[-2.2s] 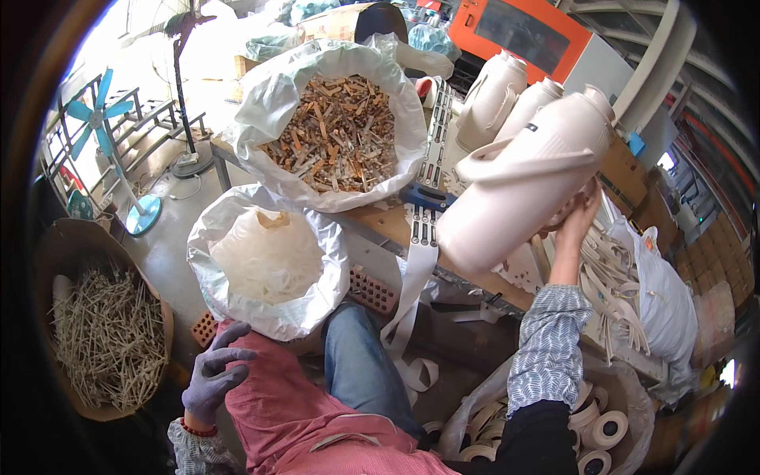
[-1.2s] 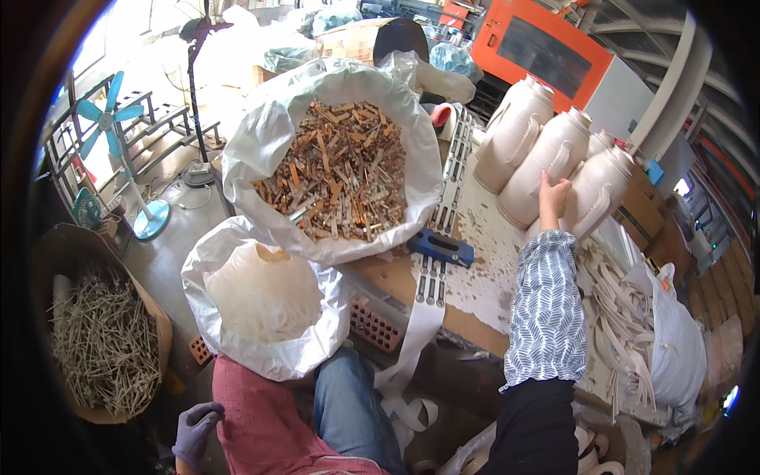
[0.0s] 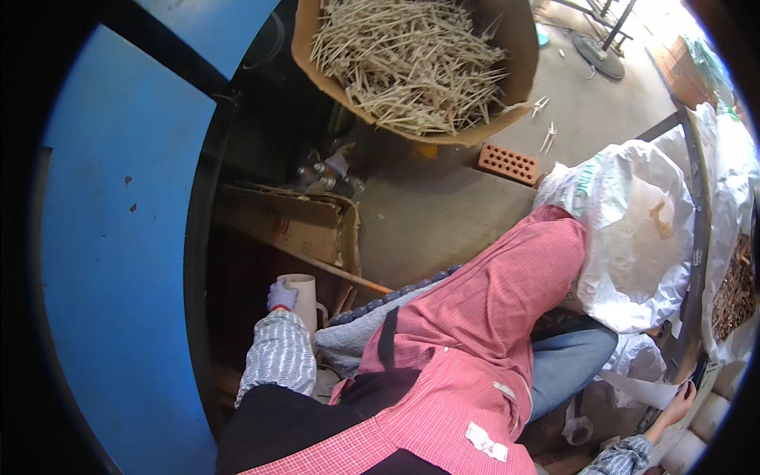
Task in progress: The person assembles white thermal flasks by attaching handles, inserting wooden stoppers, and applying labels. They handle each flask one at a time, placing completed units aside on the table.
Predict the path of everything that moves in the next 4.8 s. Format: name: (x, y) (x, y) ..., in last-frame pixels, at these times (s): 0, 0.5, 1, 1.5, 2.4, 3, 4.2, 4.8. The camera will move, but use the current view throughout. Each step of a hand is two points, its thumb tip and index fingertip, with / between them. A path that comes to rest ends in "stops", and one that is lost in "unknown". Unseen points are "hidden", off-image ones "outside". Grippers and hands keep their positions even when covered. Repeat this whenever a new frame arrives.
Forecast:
white thermal flask: (300, 304) (301, 302) (543, 235) (584, 328) (583, 329) (581, 335) (553, 246) (647, 285)
small dark label sticker: hidden hidden (614, 243) (607, 269) (590, 319) (598, 324) hidden hidden
left hand: (296, 288)/(284, 273) (298, 298)/(293, 290) (467, 348)/(495, 350) (692, 266)/(705, 234) (615, 298)/(647, 269) (593, 319)/(651, 279) (505, 78)/(505, 66) unknown
right hand: (687, 386)/(690, 385) (665, 381)/(669, 377) (615, 282)/(604, 250) (608, 289)/(606, 269) (600, 329)/(597, 329) (598, 328)/(596, 334) (626, 249)/(623, 244) (634, 268)/(635, 265)

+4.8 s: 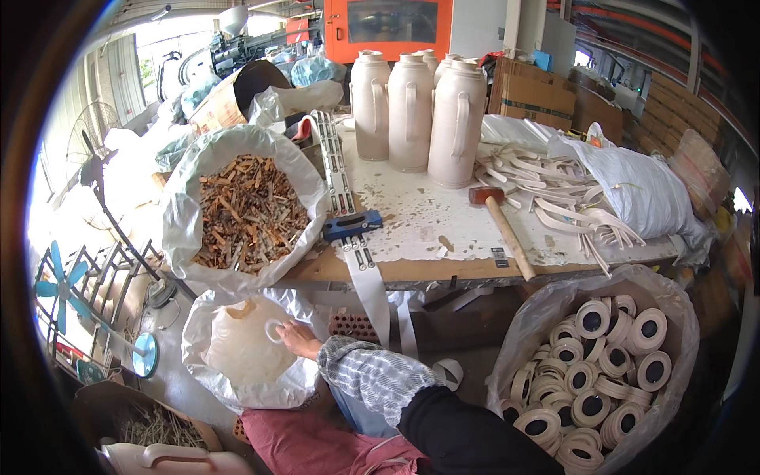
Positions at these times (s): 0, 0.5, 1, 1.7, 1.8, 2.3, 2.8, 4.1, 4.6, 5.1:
white thermal flask: (214, 438) (198, 390) (286, 365) (279, 381) (280, 379) (278, 393) (335, 460) (366, 441) (322, 443) (301, 454)
translucent sealing ring: (274, 331) (306, 322) (285, 322) hidden hidden hidden hidden hidden hidden hidden
copper-colored trim strip: hidden hidden hidden hidden hidden hidden (287, 231) (317, 412) hidden hidden
copper-colored trim strip: hidden hidden hidden hidden hidden hidden hidden hidden (279, 226) (277, 397)
right hand: (282, 334)/(280, 330) (311, 330)/(306, 328) (292, 335)/(274, 325) (341, 364)/(329, 361) (341, 361)/(332, 357) (329, 377)/(322, 376) (287, 232)/(290, 230) (332, 403)/(328, 401) (281, 233)/(285, 226) (276, 390)/(272, 383)

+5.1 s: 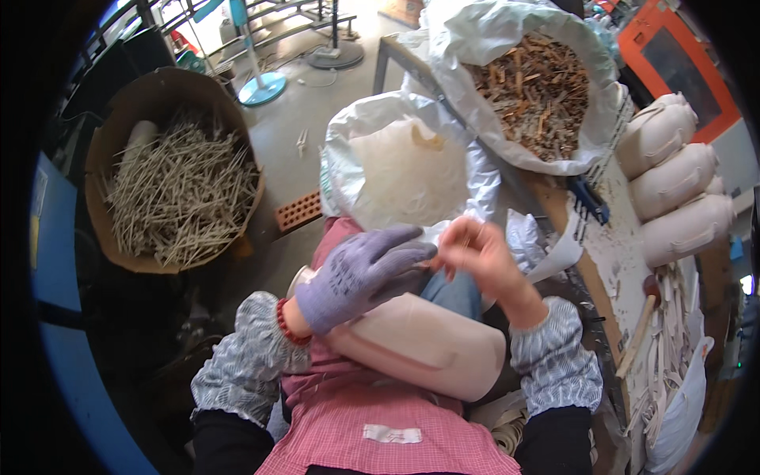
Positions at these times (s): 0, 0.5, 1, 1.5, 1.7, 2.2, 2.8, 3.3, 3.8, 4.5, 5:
white thermal flask: (404, 338) (379, 335) (382, 340) (462, 361) (465, 373) (438, 308) (410, 234) (389, 270) (394, 284) (438, 307) (454, 386)
copper-colored trim strip: (430, 259) (393, 358) (433, 350) (473, 339) (488, 333) (507, 267) (457, 195) (382, 221) hidden hidden hidden
round threaded flask base cap: hidden hidden hidden hidden hidden (528, 455) (465, 422) (528, 281) (504, 317) hidden hidden
left hand: (409, 284)/(426, 254) (358, 385)/(365, 349) (348, 388)/(370, 365) (389, 315)/(398, 256) (447, 308)/(448, 284) (391, 244)/(405, 234) (315, 237)/(322, 213) (277, 266)/(285, 256) (307, 331)/(326, 299) (455, 352)/(471, 327) (427, 443)/(447, 449)
right hand: (440, 253)/(441, 243) (398, 362)/(391, 354) (379, 384)/(377, 371) (518, 364)/(517, 339) (515, 354)/(512, 338) (530, 444)/(546, 442) (482, 423)/(460, 407) (509, 314)/(532, 288) (487, 279)/(470, 277) (661, 371)/(667, 371) (587, 320)/(567, 308)

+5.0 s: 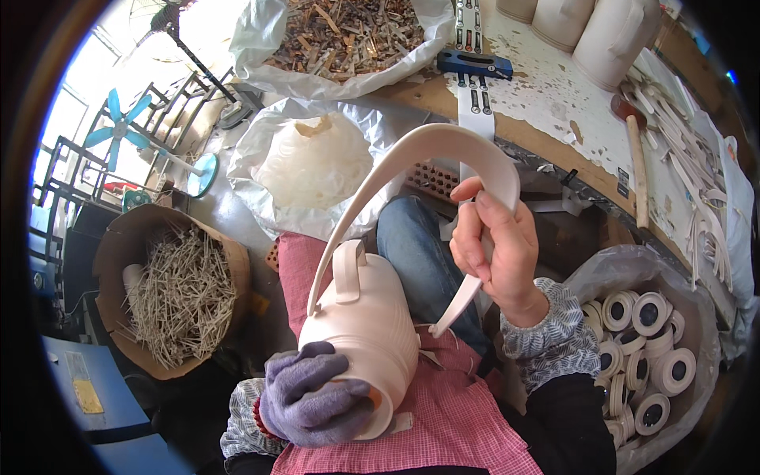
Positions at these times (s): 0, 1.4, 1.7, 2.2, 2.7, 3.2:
white thermal flask: (359, 338) (292, 335) (478, 75) outside stops
curved white carrying handle: (433, 142) (216, 280) (478, 231) outside hidden hidden
left hand: (370, 405)/(373, 409) (188, 291)/(202, 293) (289, 199)/(302, 185) (478, 129)/(494, 106) (472, 131)/(478, 124) (682, 111)/(682, 112)
right hand: (486, 189)/(449, 191) (272, 259)/(256, 209) (567, 40)/(547, 35) (540, 73)/(555, 58) (534, 117)/(536, 111) (737, 166)/(735, 164)

